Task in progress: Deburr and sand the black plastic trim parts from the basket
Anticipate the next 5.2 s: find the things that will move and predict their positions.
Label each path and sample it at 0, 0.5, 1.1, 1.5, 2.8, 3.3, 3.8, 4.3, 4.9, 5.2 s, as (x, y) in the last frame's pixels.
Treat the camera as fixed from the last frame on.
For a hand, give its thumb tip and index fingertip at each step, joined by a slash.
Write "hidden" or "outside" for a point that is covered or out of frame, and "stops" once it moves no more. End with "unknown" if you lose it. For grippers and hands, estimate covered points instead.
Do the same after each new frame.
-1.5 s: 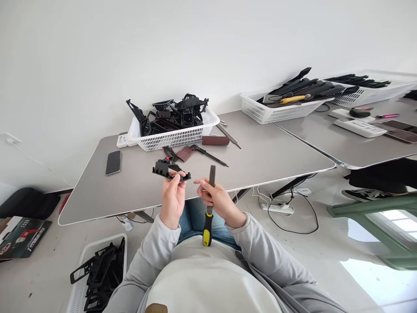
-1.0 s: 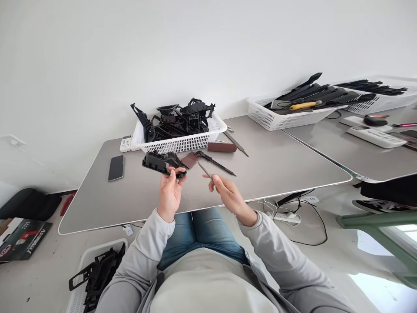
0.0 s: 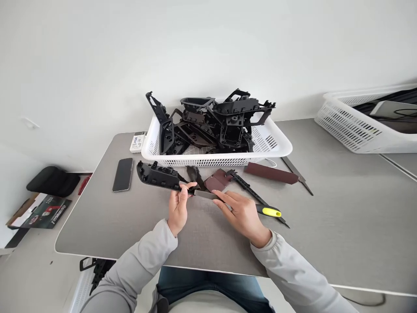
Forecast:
black plastic trim part: (164, 177) (167, 178) (171, 177) (170, 178) (173, 184) (175, 183) (175, 183) (172, 183) stops
flat file with black and yellow handle: (237, 203) (237, 204) (245, 200) (240, 204) (220, 237) (221, 242) (221, 242) (220, 240) (221, 240) (220, 244)
left hand: (184, 188)/(187, 188) (186, 186)/(186, 187) (191, 189)/(181, 182) (185, 189)/(180, 181) (177, 197)/(177, 197) (174, 197)/(178, 194) (175, 196)/(179, 196) (181, 199)/(176, 194) (178, 197)/(170, 198) (170, 197)/(173, 199)
right hand: (215, 200)/(211, 192) (214, 199)/(210, 192) (229, 189)/(221, 189) (235, 189)/(227, 197) (203, 208)/(199, 221) (201, 213)/(196, 225) (201, 212)/(201, 224) (202, 211)/(203, 221) (201, 213)/(199, 222) (199, 217)/(198, 225)

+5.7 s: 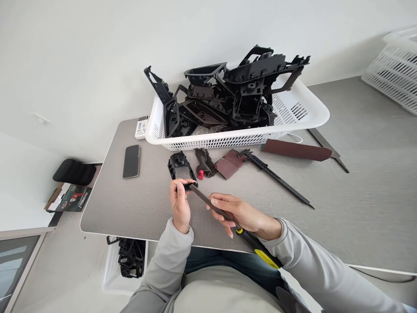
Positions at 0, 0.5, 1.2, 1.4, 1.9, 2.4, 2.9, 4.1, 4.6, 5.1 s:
black plastic trim part: (182, 170) (182, 170) (179, 171) (181, 171) (183, 170) (181, 170) (168, 175) (210, 172) (206, 174) (195, 168)
flat file with black and yellow handle: (234, 226) (235, 224) (236, 227) (236, 226) (238, 231) (239, 230) (240, 225) (240, 205) (235, 210) (230, 216)
left hand: (178, 183)/(186, 185) (187, 183)/(180, 184) (180, 181)/(174, 181) (180, 181)/(177, 183) (186, 182)/(182, 184) (190, 185)/(176, 179) (170, 188)/(153, 188) (192, 182)/(191, 180) (187, 184)/(189, 185) (182, 188)/(184, 183)
right hand: (209, 199)/(208, 208) (212, 195)/(208, 203) (209, 198)/(206, 207) (211, 197)/(205, 206) (212, 200)/(209, 208) (215, 199)/(211, 206) (215, 196)/(212, 202) (231, 177)/(229, 182) (222, 187)/(215, 186) (208, 204)/(201, 204)

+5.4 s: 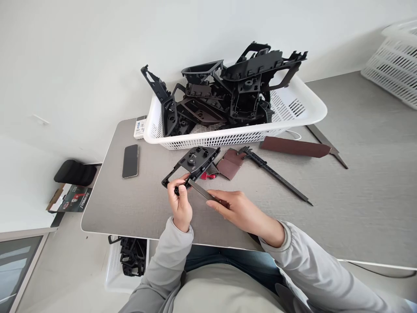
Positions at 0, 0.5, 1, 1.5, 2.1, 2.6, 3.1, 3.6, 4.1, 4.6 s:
black plastic trim part: (193, 166) (194, 166) (195, 167) (202, 168) (202, 169) (199, 171) (192, 177) (191, 177) (186, 180) (163, 192)
flat file with black and yellow handle: (229, 213) (228, 215) (227, 218) (237, 209) (247, 197) (246, 201) (239, 208) (237, 211) (233, 215) (235, 212)
left hand: (180, 186)/(182, 183) (180, 186)/(183, 184) (176, 185)/(179, 184) (185, 184)/(177, 184) (181, 183)/(170, 176) (174, 180)/(153, 169) (180, 181)/(166, 168) (185, 183)/(177, 172) (197, 184)/(197, 183) (189, 189)/(186, 174)
right hand: (205, 202)/(204, 206) (205, 203)/(203, 206) (205, 209)/(200, 211) (223, 186)/(211, 184) (244, 171)/(230, 168) (242, 174)/(227, 165) (230, 183)/(220, 181) (226, 187)/(218, 182) (216, 192)/(210, 187) (217, 191)/(211, 182)

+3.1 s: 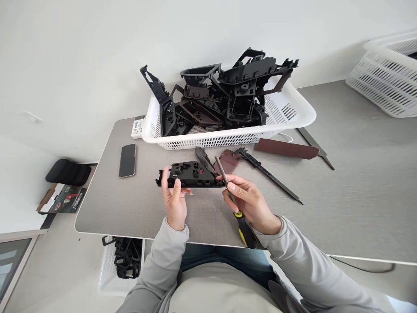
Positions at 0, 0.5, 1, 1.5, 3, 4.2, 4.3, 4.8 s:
black plastic trim part: (190, 176) (189, 176) (184, 179) (161, 191) (172, 181) (158, 184) stops
flat file with black and yellow handle: (235, 206) (233, 208) (229, 213) (231, 210) (232, 211) (239, 228) (237, 228) (235, 226)
left hand: (178, 180)/(164, 167) (183, 182)/(175, 172) (195, 183)/(194, 182) (187, 188)/(184, 173) (193, 182)/(190, 183) (181, 185)/(183, 186) stops
right hand: (227, 182)/(217, 180) (223, 186)/(215, 181) (213, 191)/(208, 186) (214, 189)/(208, 181) (217, 185)/(209, 181) (209, 195)/(200, 205) (208, 197)/(200, 207) (206, 198)/(201, 206)

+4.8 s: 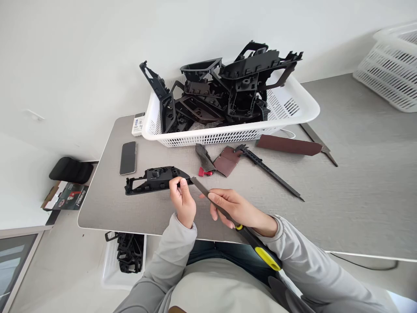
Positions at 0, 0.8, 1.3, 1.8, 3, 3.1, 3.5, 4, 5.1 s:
black plastic trim part: (158, 180) (174, 171) (176, 171) (185, 169) (188, 168) (189, 167) (187, 169) (180, 168) (177, 168)
flat file with black and yellow handle: (235, 223) (236, 223) (236, 224) (234, 219) (234, 214) (233, 213) (229, 214) (231, 213) (240, 185)
left hand: (182, 181)/(185, 182) (187, 179)/(180, 181) (189, 179)/(181, 181) (202, 186)/(191, 185) (194, 188)/(190, 183) (184, 184)/(181, 175) (187, 178)/(180, 166) (188, 180)/(187, 167) (189, 179)/(188, 171)
right hand: (205, 195)/(200, 203) (209, 194)/(215, 215) (209, 194)/(203, 204) (211, 186)/(213, 197) (212, 189)/(217, 193) (210, 190)/(216, 194) (204, 194)/(212, 197) (209, 186)/(212, 196) (213, 181)/(212, 182)

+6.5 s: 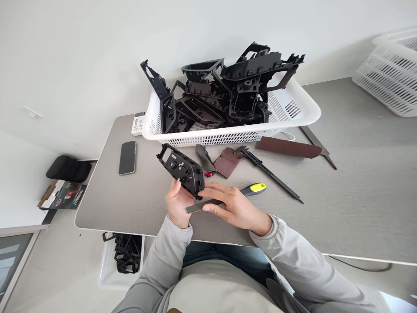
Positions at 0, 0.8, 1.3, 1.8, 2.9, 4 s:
flat file with black and yellow handle: (227, 199) (226, 201) (240, 188) (244, 190) (265, 185) (274, 187)
folded maroon sandpaper sheet: (227, 162) (227, 162) (227, 162) (227, 162) (227, 162) (211, 160)
left hand: (180, 178)/(184, 166) (184, 176)/(180, 165) (185, 177)/(177, 169) (190, 178)/(179, 172) (180, 176)/(175, 173) (186, 175)/(179, 172)
right hand: (203, 206)/(196, 195) (200, 210)/(195, 194) (213, 184)/(211, 181) (210, 183)/(210, 179) (237, 164)/(235, 160) (220, 165)/(220, 159)

